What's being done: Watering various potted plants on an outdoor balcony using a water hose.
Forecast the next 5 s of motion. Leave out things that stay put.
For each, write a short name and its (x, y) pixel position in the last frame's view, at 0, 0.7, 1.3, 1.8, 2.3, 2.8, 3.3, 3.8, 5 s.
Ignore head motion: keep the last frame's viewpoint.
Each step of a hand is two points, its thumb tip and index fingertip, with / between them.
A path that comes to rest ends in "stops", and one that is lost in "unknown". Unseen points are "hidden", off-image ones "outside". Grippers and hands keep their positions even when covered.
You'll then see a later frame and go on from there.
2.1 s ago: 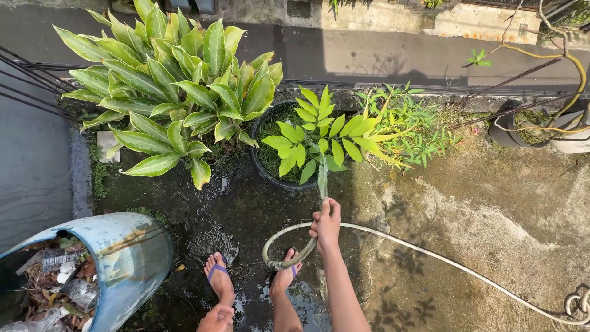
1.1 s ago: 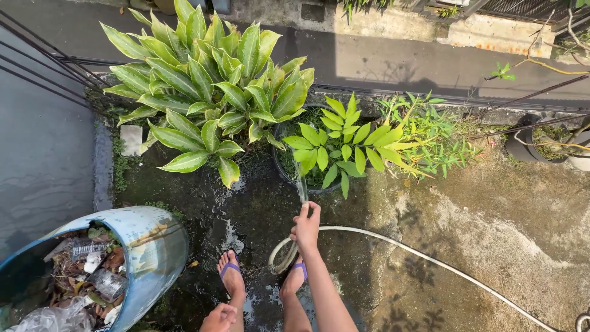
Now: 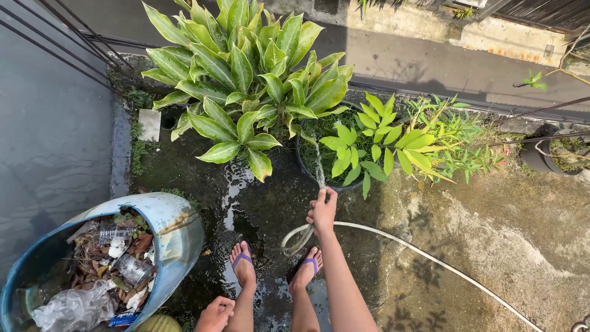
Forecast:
white garden hose: (361, 227) (367, 226) (387, 228) (406, 232) (417, 236) (423, 240) (429, 240) (428, 238) (399, 232)
left hand: (233, 304)/(232, 306) (230, 302)/(228, 304) (236, 299)/(232, 299) (252, 298)/(249, 298) (252, 300)/(248, 298) (250, 296)/(248, 294) (251, 296)/(248, 295) (252, 297)/(249, 296) (245, 299)/(242, 298)
right hand: (323, 189)/(322, 189) (341, 198)/(340, 199) (343, 220)/(342, 221) (356, 222)/(353, 223) (371, 217)/(367, 216) (378, 222)/(374, 220) (388, 213)/(384, 212) (372, 201)/(368, 199) (336, 200)/(335, 198)

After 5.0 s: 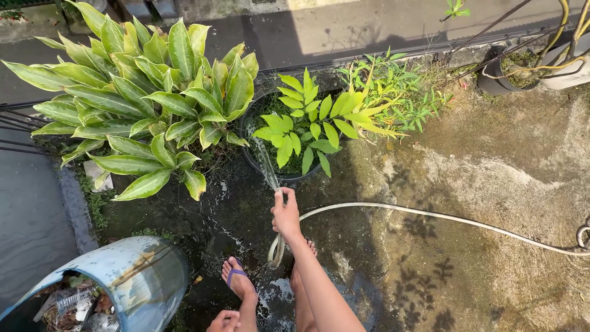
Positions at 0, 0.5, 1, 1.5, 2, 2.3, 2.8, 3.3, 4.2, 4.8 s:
white garden hose: (348, 205) (346, 204) (347, 203) (351, 202) (356, 202) (366, 202) (369, 201) (374, 200) (393, 196) (382, 196)
left hand: (239, 313)/(237, 313) (237, 313)/(235, 312) (236, 315)/(235, 314) (239, 315)/(237, 314) (244, 313)/(240, 314) (242, 312)/(239, 312) (248, 309)/(246, 308) (244, 308)/(242, 306) (264, 301)/(260, 299) unknown
right hand: (278, 193)/(279, 191) (285, 203)/(287, 202) (302, 202)/(303, 203) (306, 207)/(306, 207) (307, 207)/(307, 208) (326, 203)/(325, 204) (323, 203)/(321, 204) (338, 191)/(335, 192) (350, 144)/(347, 144) (339, 153)/(336, 154)

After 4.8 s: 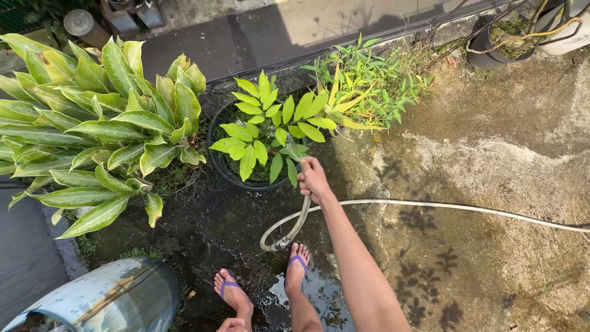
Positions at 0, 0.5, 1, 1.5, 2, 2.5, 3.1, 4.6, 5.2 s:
white garden hose: (352, 202) (325, 213) (284, 226) (273, 226) (291, 225) (298, 220) (298, 217) (305, 215) (308, 216)
right hand: (302, 160)/(300, 161) (275, 162)/(276, 164) (225, 171)/(232, 172) (207, 183)/(214, 184) (216, 184)/(222, 184) (225, 182)/(230, 183) (226, 186)/(231, 187) (263, 200)/(266, 202) (260, 201)/(263, 201)

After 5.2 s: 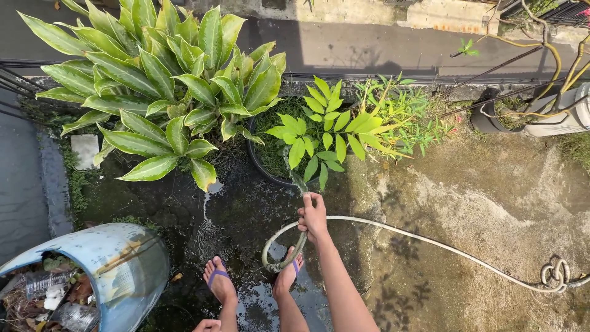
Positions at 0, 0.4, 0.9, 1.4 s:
white garden hose: (352, 219) (348, 219) (338, 220) (337, 219)
left hand: (217, 256)/(208, 259) (224, 311)/(221, 310) (225, 322)/(222, 323) (224, 320)/(223, 321)

